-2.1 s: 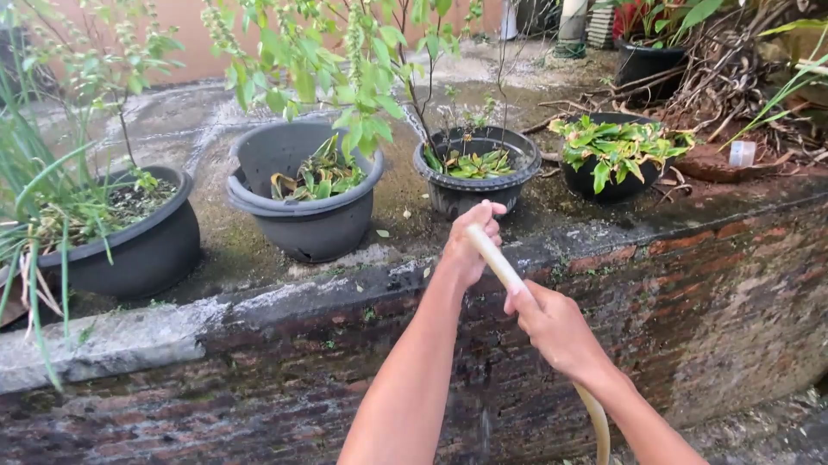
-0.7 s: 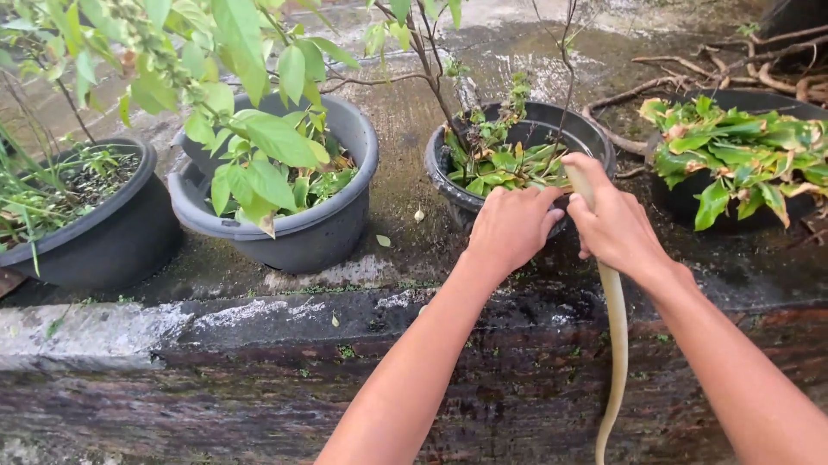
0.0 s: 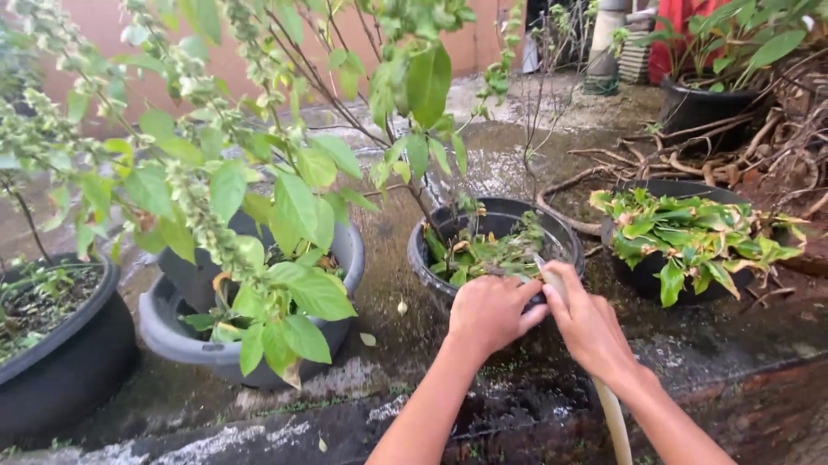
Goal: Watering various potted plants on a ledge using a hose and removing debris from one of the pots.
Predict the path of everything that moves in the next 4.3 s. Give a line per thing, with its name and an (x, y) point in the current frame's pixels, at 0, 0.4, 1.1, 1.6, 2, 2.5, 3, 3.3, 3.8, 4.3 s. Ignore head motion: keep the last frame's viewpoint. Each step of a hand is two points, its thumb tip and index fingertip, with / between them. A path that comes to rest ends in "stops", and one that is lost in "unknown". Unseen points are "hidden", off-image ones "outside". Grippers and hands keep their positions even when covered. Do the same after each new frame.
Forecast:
beige garden hose: (611, 411) (618, 428) (616, 402) (622, 402) (625, 405) (628, 406) (633, 411) (631, 410) (632, 406) (569, 289)
left hand: (546, 308)/(533, 290) (551, 306)/(538, 285) (546, 307)/(537, 292) (546, 306)/(538, 291) (548, 307)/(538, 293) (547, 305)/(537, 293) (549, 304)/(535, 293) (546, 298)/(533, 297) (536, 296)/(541, 281) (483, 400)/(504, 406)
right hand: (550, 291)/(544, 272) (564, 315)/(560, 293) (554, 295)/(548, 273) (556, 292)/(550, 274) (558, 293)/(551, 274) (558, 293)/(550, 275) (560, 292)/(550, 275) (558, 293)/(549, 276) (561, 294)/(553, 278) (566, 306)/(567, 278)

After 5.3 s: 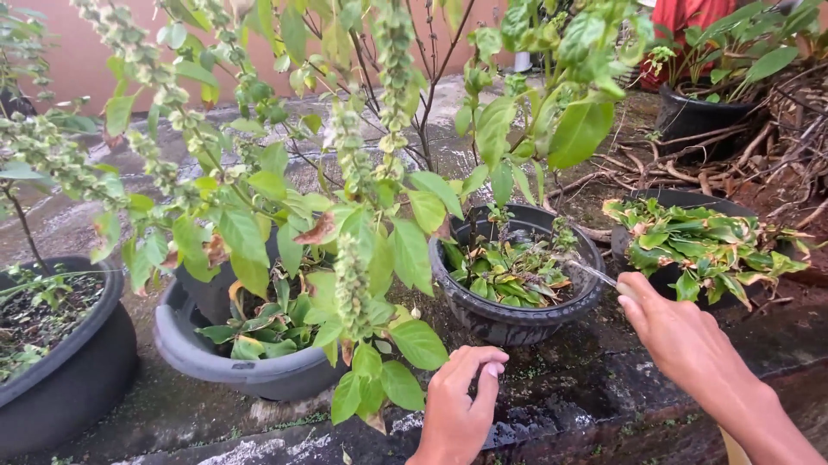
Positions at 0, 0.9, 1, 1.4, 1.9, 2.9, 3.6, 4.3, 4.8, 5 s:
beige garden hose: (734, 447) (739, 451) (741, 454) (690, 429) (662, 414) (661, 422) (664, 424) (664, 422) (669, 409) (673, 400)
left hand: (491, 364)/(506, 361) (508, 356)/(525, 354) (534, 349)/(550, 342) (553, 328)/(564, 312) stops
right hand: (624, 302)/(621, 276) (617, 308)/(611, 285) (620, 309)/(614, 285) (598, 286)/(596, 271) (594, 282)/(590, 282) stops

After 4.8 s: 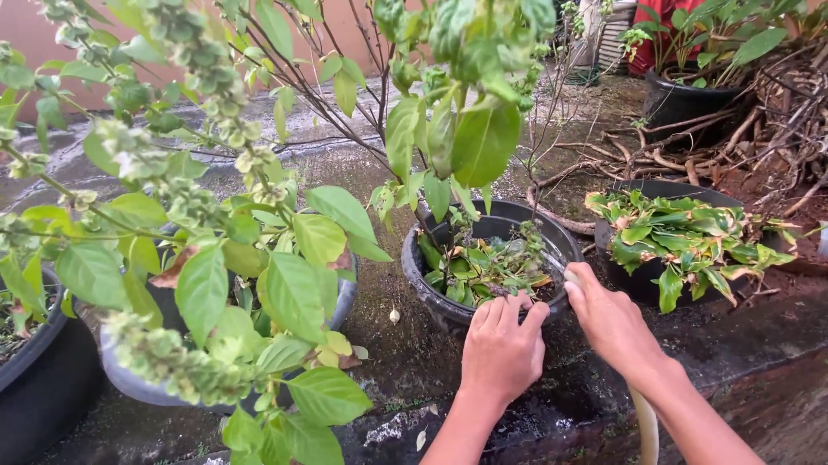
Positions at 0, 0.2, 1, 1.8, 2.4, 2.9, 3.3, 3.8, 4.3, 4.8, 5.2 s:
beige garden hose: (646, 416) (650, 405) (665, 386) (656, 405) (655, 415) (657, 427) stops

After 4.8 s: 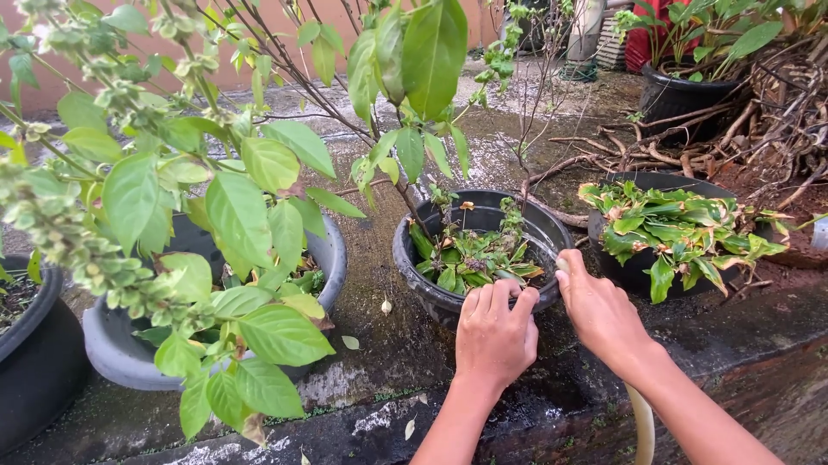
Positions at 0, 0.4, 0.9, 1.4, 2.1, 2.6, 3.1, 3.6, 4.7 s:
beige garden hose: (642, 413) (642, 413) (641, 412) (641, 412) (643, 412) (643, 414) (646, 411) (659, 440) outside
left hand: (521, 313)/(529, 296) (522, 313)/(530, 295) (522, 313)/(529, 297) (522, 313)/(530, 296) (522, 313)/(530, 296) (522, 313)/(530, 297) (522, 312)/(530, 296) (518, 340)/(529, 335) (551, 443)/(522, 386)
right hand: (560, 273)/(563, 272) (560, 273)/(564, 270) (560, 273)/(563, 271) (560, 275)/(563, 271) (559, 275)/(563, 268) (559, 274)/(563, 269) (561, 272)/(562, 265) (583, 301)/(580, 290) (535, 413)/(541, 372)

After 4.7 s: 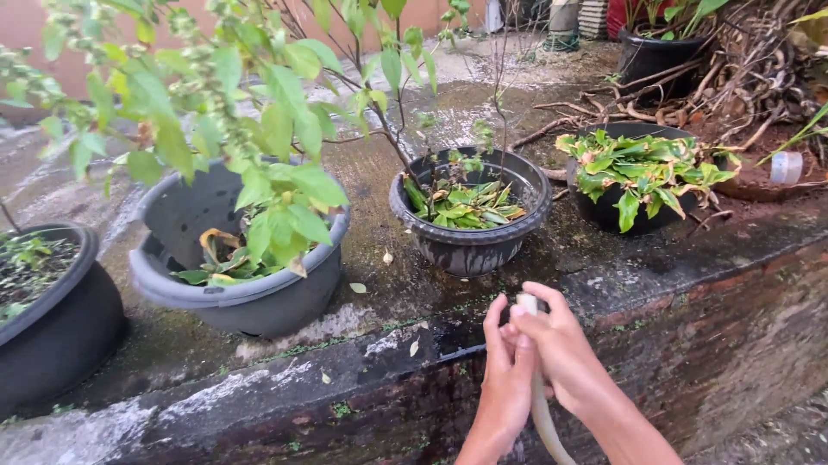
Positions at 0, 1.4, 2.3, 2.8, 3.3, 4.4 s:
beige garden hose: (540, 403) (469, 463) outside outside outside hidden
left hand: (526, 325)/(505, 295) (473, 384)/(471, 363) outside outside outside unknown
right hand: (515, 311)/(521, 284) (500, 385)/(497, 384) outside outside outside outside

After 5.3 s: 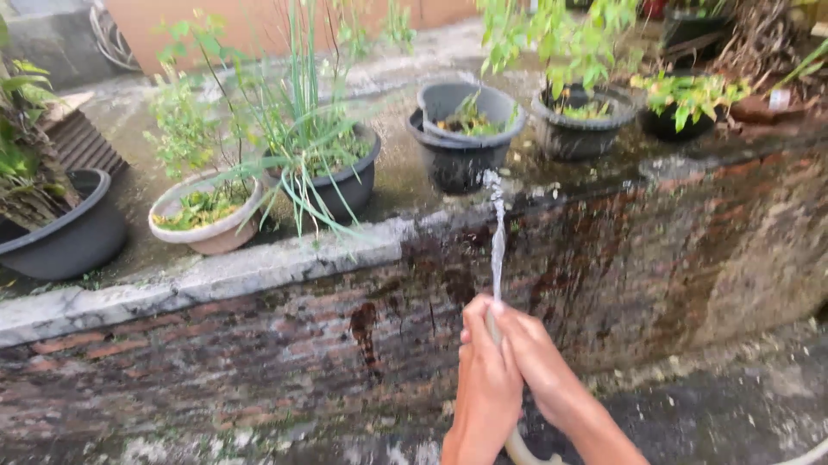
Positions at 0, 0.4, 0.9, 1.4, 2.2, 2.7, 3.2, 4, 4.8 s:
beige garden hose: (512, 439) (481, 334) hidden hidden (465, 282) (463, 254) (437, 229) (450, 234) (445, 156)
right hand: (492, 306)/(467, 316) (501, 314)/(475, 326) (514, 296)/(485, 316) (513, 300)/(496, 315) (529, 279)/(501, 298) (532, 238)/(512, 255) (503, 197)/(491, 205) (513, 143)/(513, 149) (512, 142)/(517, 145)

